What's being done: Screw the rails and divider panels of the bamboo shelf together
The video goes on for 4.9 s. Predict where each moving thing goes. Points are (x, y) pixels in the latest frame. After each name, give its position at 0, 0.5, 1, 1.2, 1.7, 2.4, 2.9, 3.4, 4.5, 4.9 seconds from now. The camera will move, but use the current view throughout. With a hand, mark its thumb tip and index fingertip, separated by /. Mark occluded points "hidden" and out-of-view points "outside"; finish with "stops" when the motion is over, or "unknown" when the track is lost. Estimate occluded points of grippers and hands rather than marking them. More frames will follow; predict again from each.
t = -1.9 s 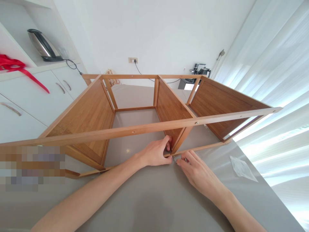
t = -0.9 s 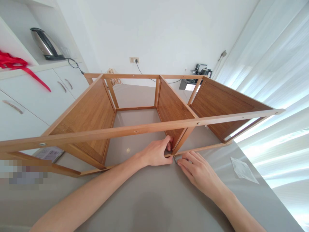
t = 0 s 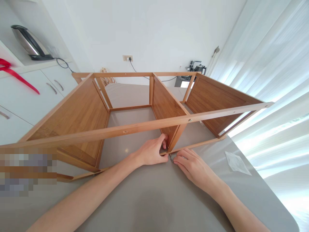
small metal hex key: (171, 159) (171, 159) (171, 158) (171, 158) (172, 158) (171, 160) (172, 162) (184, 163) (170, 161) (170, 160)

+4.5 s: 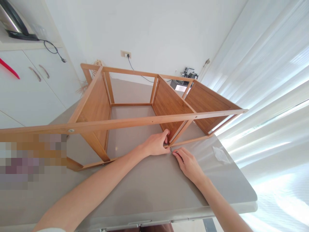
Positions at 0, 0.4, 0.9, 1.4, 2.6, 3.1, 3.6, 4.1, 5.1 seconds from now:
small metal hex key: (172, 152) (172, 151) (173, 152) (174, 150) (181, 158) (175, 151) (173, 151) (173, 151) (177, 149)
right hand: (176, 154)/(173, 155) (176, 154)/(173, 156) (176, 152)/(176, 157) (177, 151)/(177, 152) (179, 156)/(176, 156) (178, 154)/(176, 156) (176, 154)/(175, 156) (175, 153)/(174, 156) (177, 151)/(176, 150)

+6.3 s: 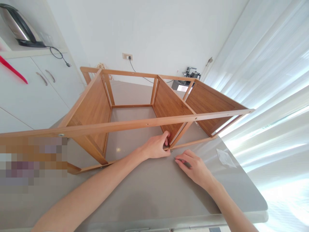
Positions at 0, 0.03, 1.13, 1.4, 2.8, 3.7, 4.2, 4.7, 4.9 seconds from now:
small metal hex key: (180, 160) (180, 159) (173, 154) (173, 154) (175, 152) (173, 154) (174, 155) (181, 156) (176, 153)

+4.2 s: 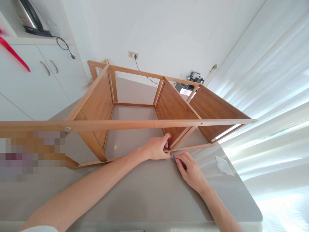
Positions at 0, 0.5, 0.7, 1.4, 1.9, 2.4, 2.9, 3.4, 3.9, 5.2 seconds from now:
small metal hex key: (174, 157) (181, 159) (176, 155) (173, 156) stops

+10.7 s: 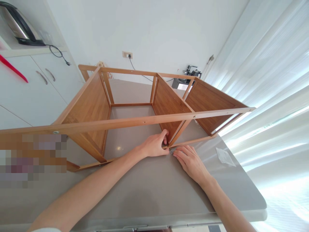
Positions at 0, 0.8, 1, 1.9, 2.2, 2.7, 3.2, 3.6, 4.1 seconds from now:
small metal hex key: (172, 153) (180, 156) (180, 158) (179, 154) (178, 153) (172, 151) stops

